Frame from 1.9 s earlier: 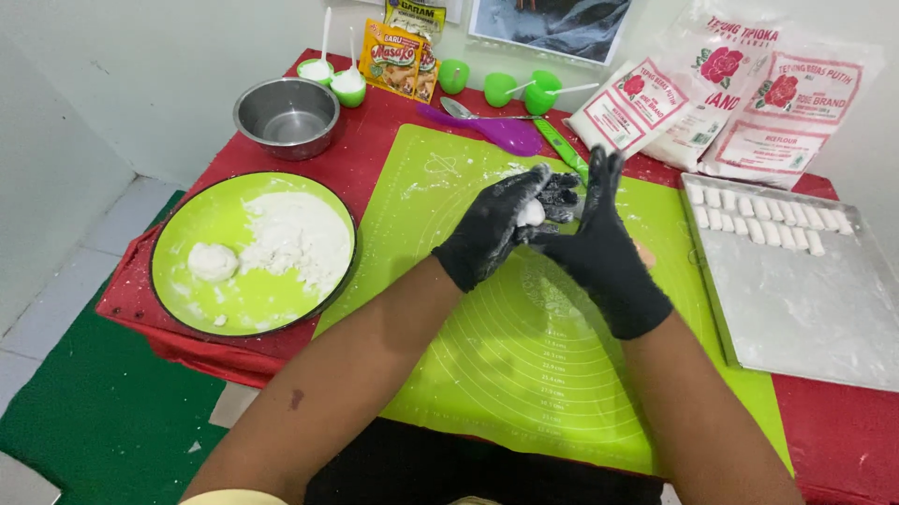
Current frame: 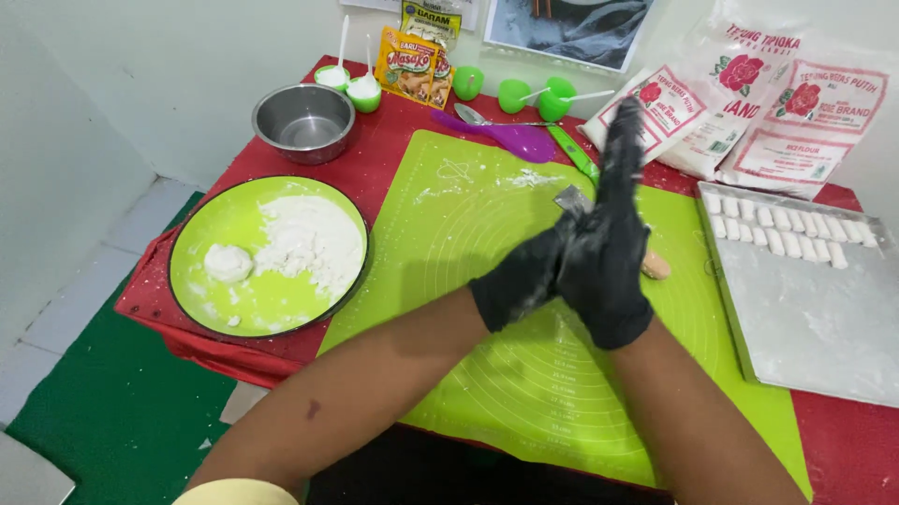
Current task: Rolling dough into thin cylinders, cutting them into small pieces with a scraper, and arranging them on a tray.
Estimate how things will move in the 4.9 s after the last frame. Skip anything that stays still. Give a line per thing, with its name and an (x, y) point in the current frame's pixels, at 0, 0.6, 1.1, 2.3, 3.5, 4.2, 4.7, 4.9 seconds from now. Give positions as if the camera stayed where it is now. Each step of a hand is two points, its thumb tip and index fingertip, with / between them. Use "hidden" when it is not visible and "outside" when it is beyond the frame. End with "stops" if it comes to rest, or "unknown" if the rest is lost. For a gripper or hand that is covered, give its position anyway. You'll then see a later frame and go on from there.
left hand: (568, 183)/(596, 194) (575, 212)/(604, 202) (567, 174)/(609, 174) (463, 143)/(507, 126) (580, 206)/(587, 201) (581, 206)/(582, 196) (573, 201)/(581, 199) (583, 211)/(587, 200)
right hand: (605, 207)/(646, 193) (587, 193)/(617, 131) (646, 251)/(663, 248) (496, 252)/(486, 198) (561, 237)/(585, 184) (553, 254)/(584, 185) (542, 261)/(586, 167) (550, 250)/(591, 169)

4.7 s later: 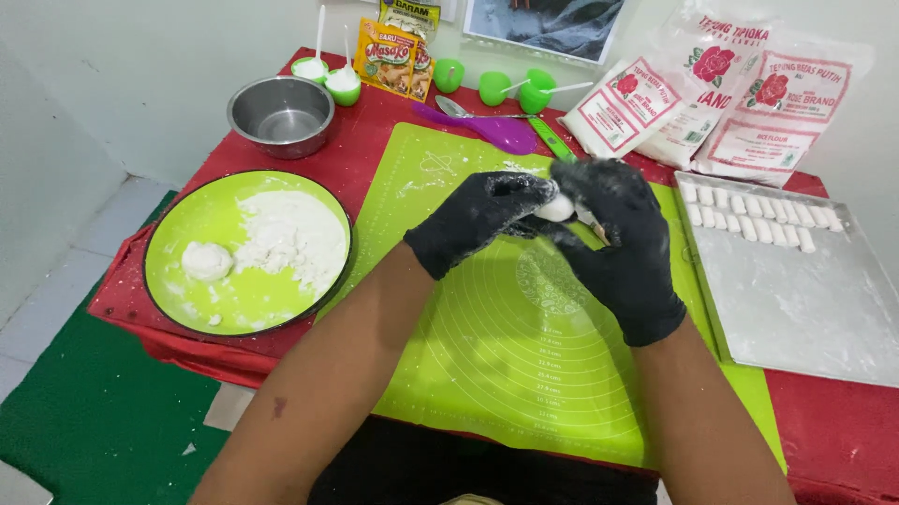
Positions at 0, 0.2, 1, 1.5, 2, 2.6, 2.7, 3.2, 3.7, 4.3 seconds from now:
small piece of white dough: (555, 206) (561, 202) (566, 201) (564, 204) (561, 202) (560, 199) (558, 205) (542, 248) (537, 253) (530, 249)
left hand: (551, 189)/(558, 187) (560, 199)/(564, 189) (558, 198)/(560, 189) (557, 202)/(559, 193) (557, 196)/(560, 188) (556, 197)/(560, 186) (545, 187)/(547, 191) (488, 127)/(521, 153) (498, 142)/(517, 155) (503, 151)/(519, 161)
right hand: (521, 250)/(562, 155) (529, 239)/(567, 158) (533, 241)/(562, 176) (533, 235)/(570, 153) (565, 211)/(567, 162) (564, 211)/(570, 157) (539, 230)/(565, 166) (544, 268)/(530, 223) (542, 264)/(530, 219) (536, 275)/(522, 228)

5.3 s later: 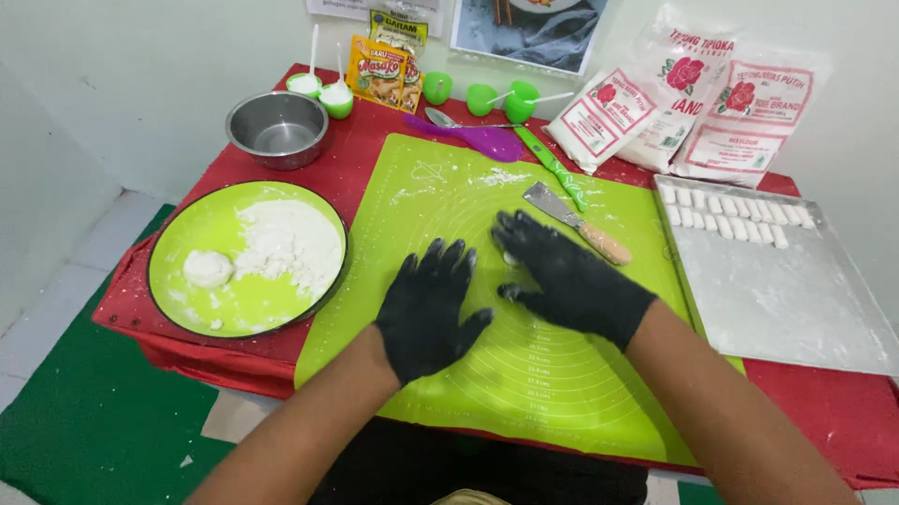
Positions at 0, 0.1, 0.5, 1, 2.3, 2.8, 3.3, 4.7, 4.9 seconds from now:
small piece of white dough: (510, 257) (516, 263) (547, 291) hidden hidden hidden (538, 293) stops
left hand: (490, 308)/(475, 251) (483, 322)/(470, 260) (482, 324)/(448, 243) (481, 326)/(435, 246) stops
right hand: (503, 292)/(494, 226) (515, 308)/(505, 244) (559, 340)/(556, 275) (438, 200)/(419, 158) (449, 237)/(435, 186) (468, 246)/(449, 197) (582, 357)/(573, 290) (568, 368)/(553, 306) (551, 359)/(547, 284)

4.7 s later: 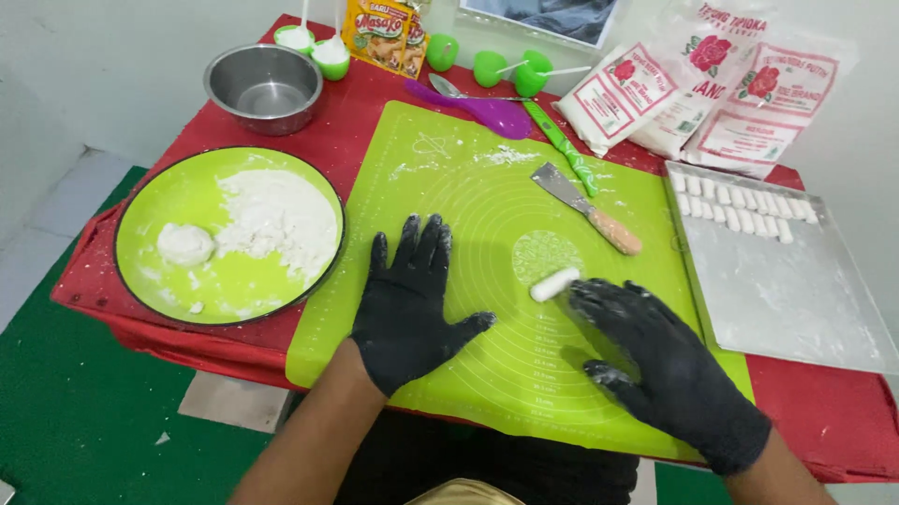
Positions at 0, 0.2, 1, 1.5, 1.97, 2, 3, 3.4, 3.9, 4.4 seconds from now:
small piece of white dough: (555, 285) (555, 289) (559, 292) (562, 294) (559, 289) (559, 289) (553, 280) (523, 248) (490, 214) (543, 274)
right hand: (586, 367)/(574, 301) (567, 356)/(570, 277) (455, 195)/(442, 135) (597, 372)/(591, 303) (466, 248)/(455, 186) (459, 231)/(447, 173) (597, 364)/(592, 295) (489, 265)/(475, 202) (444, 143)/(432, 89) (584, 361)/(563, 300)

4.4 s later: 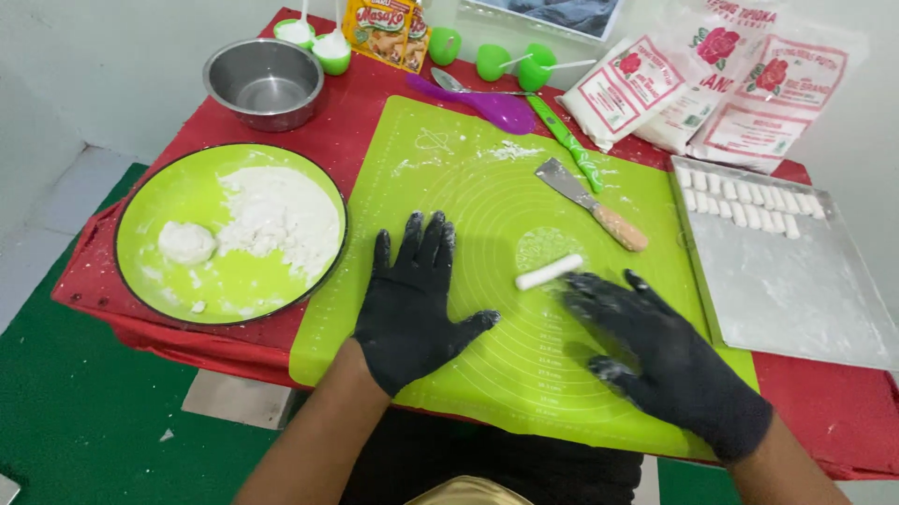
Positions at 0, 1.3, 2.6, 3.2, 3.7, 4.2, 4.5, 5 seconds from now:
small piece of white dough: (549, 272) hidden (487, 218) (544, 267) (508, 256) (503, 211) (493, 230) (552, 265)
left hand: (494, 318)/(449, 228) (494, 318)/(445, 227) (501, 337)/(436, 224) stops
right hand: (591, 360)/(569, 298) (485, 297)/(475, 225) (454, 166)/(438, 112) (599, 342)/(587, 270) (498, 231)/(492, 175) (487, 119)/(463, 66) (501, 262)/(484, 201) (584, 335)/(587, 265)

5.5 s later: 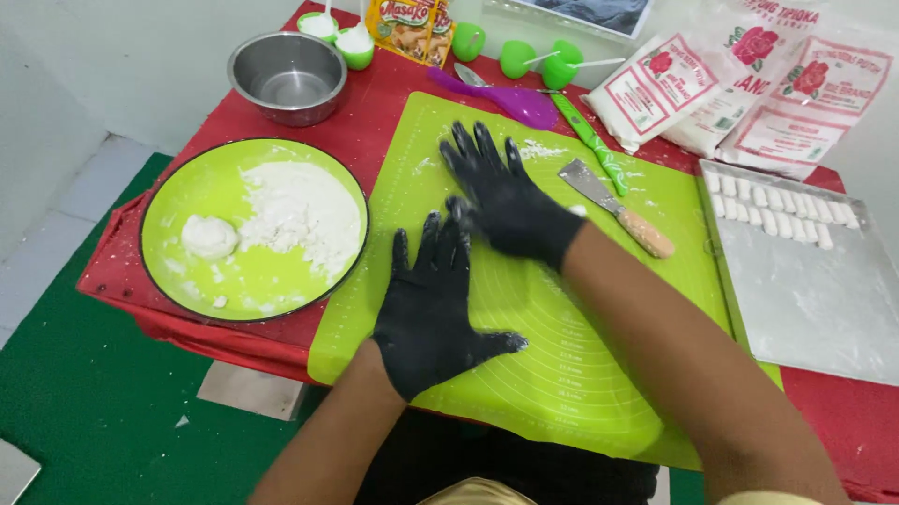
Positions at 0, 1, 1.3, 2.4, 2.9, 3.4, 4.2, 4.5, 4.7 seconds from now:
small piece of white dough: (575, 212) (568, 269) (570, 270) (551, 267) (583, 295) (549, 256) (574, 291) (582, 293) (561, 297)
right hand: (453, 202)/(443, 143) (599, 359)/(589, 283) (600, 304)/(610, 229) (566, 297)/(555, 228) (637, 320)/(642, 241) (514, 175)/(508, 127) (632, 346)/(623, 272) (616, 331)/(632, 248) (547, 321)/(547, 242)

